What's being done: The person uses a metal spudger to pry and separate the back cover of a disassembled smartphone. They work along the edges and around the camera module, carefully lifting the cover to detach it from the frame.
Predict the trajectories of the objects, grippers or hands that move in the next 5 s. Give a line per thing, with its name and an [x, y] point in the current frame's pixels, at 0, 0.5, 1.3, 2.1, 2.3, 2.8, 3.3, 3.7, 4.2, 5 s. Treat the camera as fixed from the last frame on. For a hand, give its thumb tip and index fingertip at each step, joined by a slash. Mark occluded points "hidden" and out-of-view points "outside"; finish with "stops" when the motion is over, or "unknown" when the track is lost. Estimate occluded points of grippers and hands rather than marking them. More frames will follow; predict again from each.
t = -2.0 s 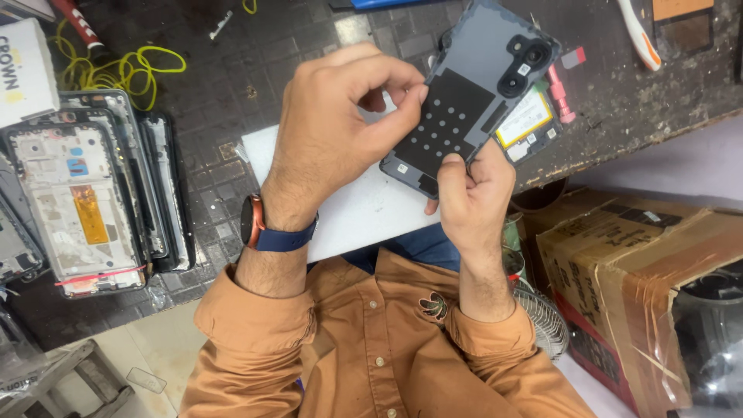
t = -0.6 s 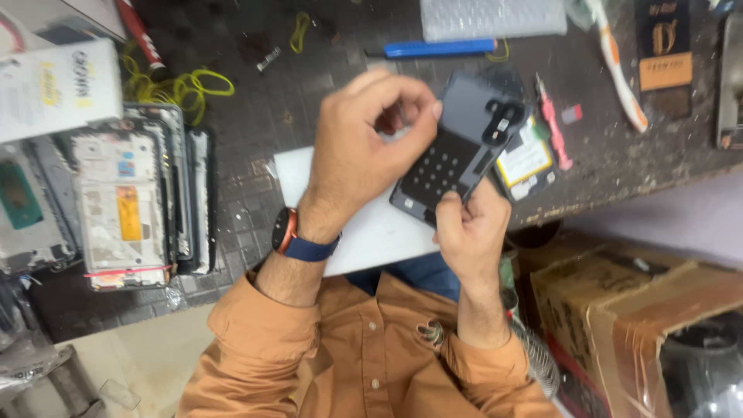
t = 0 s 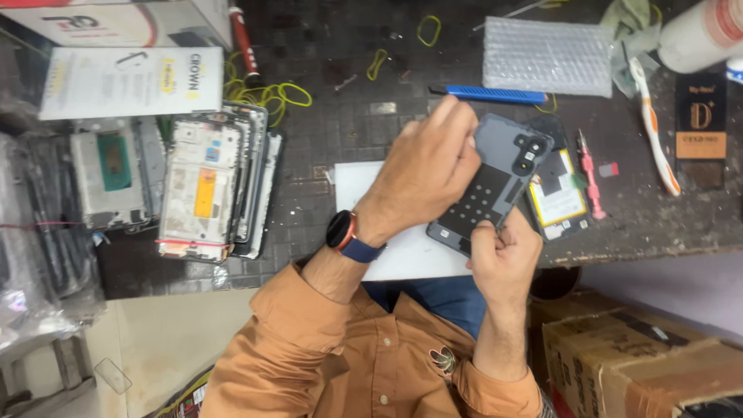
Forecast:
grey phone back cover: [492, 186] [499, 191] [487, 196] [550, 171] [608, 203] [596, 216] [592, 218] [586, 221] [587, 238] [597, 234]
thin metal spudger: hidden hidden hidden [662, 234] [715, 255] [697, 216] [684, 212] [681, 220] [678, 259] [695, 244]
left hand: [471, 143]/[468, 132] [472, 133]/[471, 136] [480, 134]/[476, 133] [477, 135]/[474, 137] [506, 205]/[489, 200] [501, 165]/[500, 158] [497, 166]/[498, 162] [495, 170]/[492, 164] [499, 170]/[485, 166] [515, 170]/[514, 165]
right hand: [487, 221]/[477, 206] [489, 226]/[478, 214] [488, 235]/[475, 218] [571, 217]/[591, 197] [636, 234]/[638, 203] [548, 201]/[570, 187] [542, 206]/[571, 194] [536, 204]/[555, 197] [540, 213]/[569, 207] [550, 214]/[574, 202]

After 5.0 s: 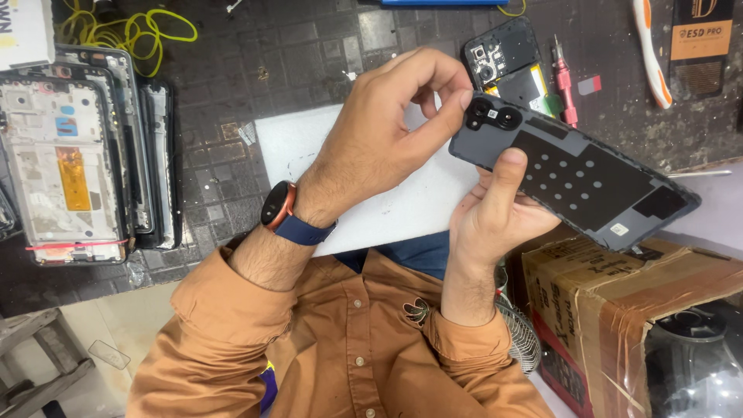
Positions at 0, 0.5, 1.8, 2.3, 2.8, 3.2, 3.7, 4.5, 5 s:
grey phone back cover: [569, 172] [544, 181] [557, 172] [565, 177] [576, 170] [579, 171] [576, 179] [517, 230] [570, 195]
thin metal spudger: [685, 175] [678, 203] [673, 184] [696, 187] [707, 171] [711, 169] [711, 194] [694, 213] [684, 225]
left hand: [467, 102]/[465, 95] [456, 97]/[448, 91] [446, 89]/[430, 99] [460, 116]/[443, 121] [417, 132]/[415, 137] [488, 111]/[472, 102] [473, 117]/[471, 110] [481, 120]/[479, 112] [479, 110]/[478, 103]
right hand: [513, 154]/[543, 134] [493, 161]/[545, 146] [493, 151]/[533, 138] [497, 147]/[531, 134] [514, 151]/[541, 133] [518, 152]/[546, 134] [514, 157]/[545, 140] [483, 181]/[517, 204] [519, 165]/[549, 147]

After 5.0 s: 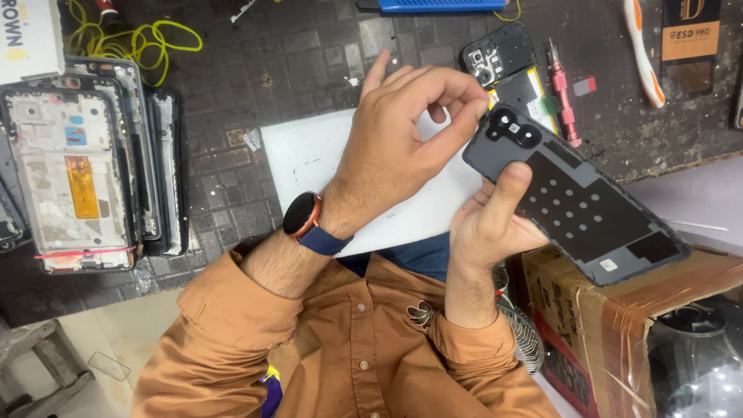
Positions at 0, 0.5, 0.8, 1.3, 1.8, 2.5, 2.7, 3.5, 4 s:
grey phone back cover: [569, 195] [571, 194] [571, 193] [544, 197] [545, 183] [562, 162] [560, 155] [538, 148] [466, 146]
thin metal spudger: [680, 222] [679, 217] [705, 241] [677, 218] [652, 196] [681, 160] [677, 151] [592, 112] [543, 89]
left hand: [479, 113]/[478, 106] [479, 123]/[482, 113] [467, 131]/[467, 125] [454, 122]/[452, 121] [451, 115]/[445, 121] [482, 117]/[464, 119] [484, 137]/[476, 129] [461, 135]/[455, 137] [448, 75]/[451, 75]
right hand: [518, 166]/[548, 148] [517, 168]/[537, 149] [511, 167]/[537, 151] [490, 160]/[512, 148] [491, 151]/[515, 137] [510, 163]/[543, 138] [513, 165]/[546, 139] [489, 171]/[508, 137] [446, 176]/[446, 155]

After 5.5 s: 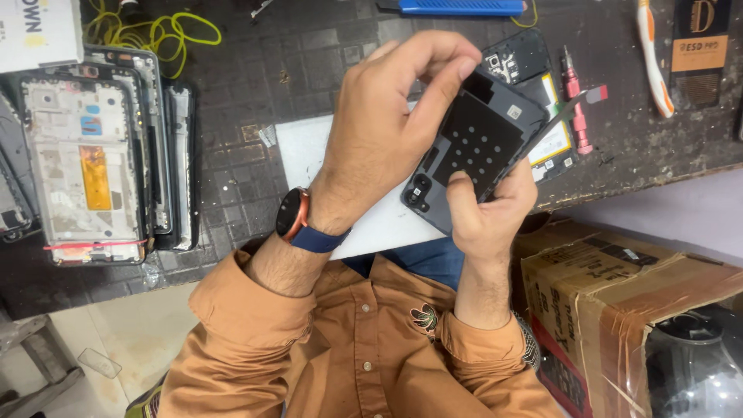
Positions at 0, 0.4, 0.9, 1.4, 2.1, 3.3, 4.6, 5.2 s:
grey phone back cover: [476, 145] [475, 147] [476, 147] [475, 149] [464, 156] [462, 148] [480, 140] [458, 124]
thin metal spudger: [548, 128] [546, 134] [550, 137] [552, 140] [540, 131] [523, 148] [537, 134] [547, 189]
left hand: [466, 66]/[468, 54] [460, 66]/[471, 53] [453, 53]/[465, 48] [472, 71]/[467, 62] [434, 85]/[428, 87] [436, 71]/[436, 71] [434, 89]/[435, 100] [478, 88]/[455, 48]
right hand: [463, 173]/[473, 146] [462, 174]/[474, 146] [461, 178]/[475, 146] [462, 179]/[473, 149] [458, 178]/[466, 146] [458, 173]/[466, 170] [468, 167]/[471, 153] [504, 157]/[551, 174]

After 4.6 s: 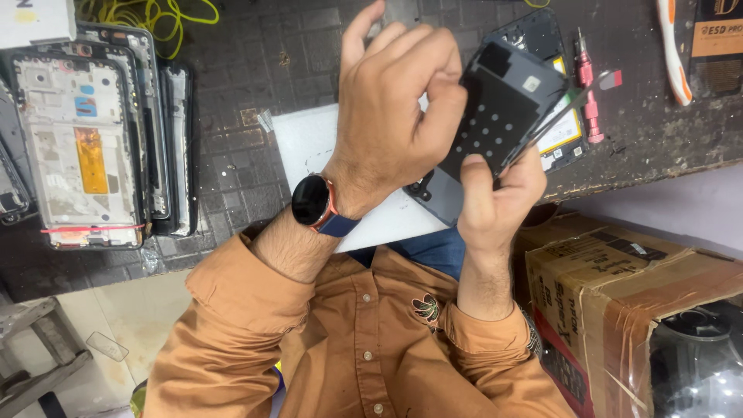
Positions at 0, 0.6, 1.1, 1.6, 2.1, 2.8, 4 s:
grey phone back cover: [490, 128] [469, 108] [478, 110] [473, 111] [475, 115] [473, 122] [473, 135]
thin metal spudger: [550, 122] [560, 177] [404, 202] [397, 199] [394, 221] [561, 191] [567, 137]
left hand: [446, 69]/[446, 82] [492, 69]/[470, 26] [492, 80]/[482, 42] [502, 86]/[484, 40] [504, 86]/[483, 43] [472, 53]/[479, 37] [483, 56]/[483, 16]
right hand: [477, 156]/[481, 141] [516, 144]/[565, 162] [319, 232]/[374, 197] [316, 222]/[369, 229] [311, 222]/[369, 234] [476, 155]/[538, 165] [471, 154]/[516, 165]

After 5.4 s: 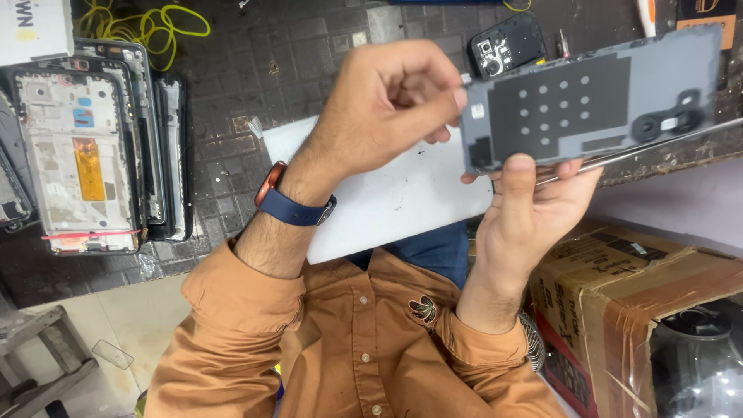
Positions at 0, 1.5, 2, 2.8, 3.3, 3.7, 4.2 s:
grey phone back cover: [586, 104] [616, 92] [611, 95] [596, 112] [580, 91] [584, 93] [583, 96]
left hand: [460, 96]/[455, 98] [467, 119]/[467, 117] [459, 116]/[454, 116] [460, 101]/[445, 106] [443, 77]/[439, 72] [437, 43]/[428, 75] [460, 47]/[445, 40]
right hand: [521, 161]/[556, 143] [516, 143]/[542, 119] [505, 142]/[530, 128] [495, 139]/[502, 131] [502, 150]/[524, 124] stops

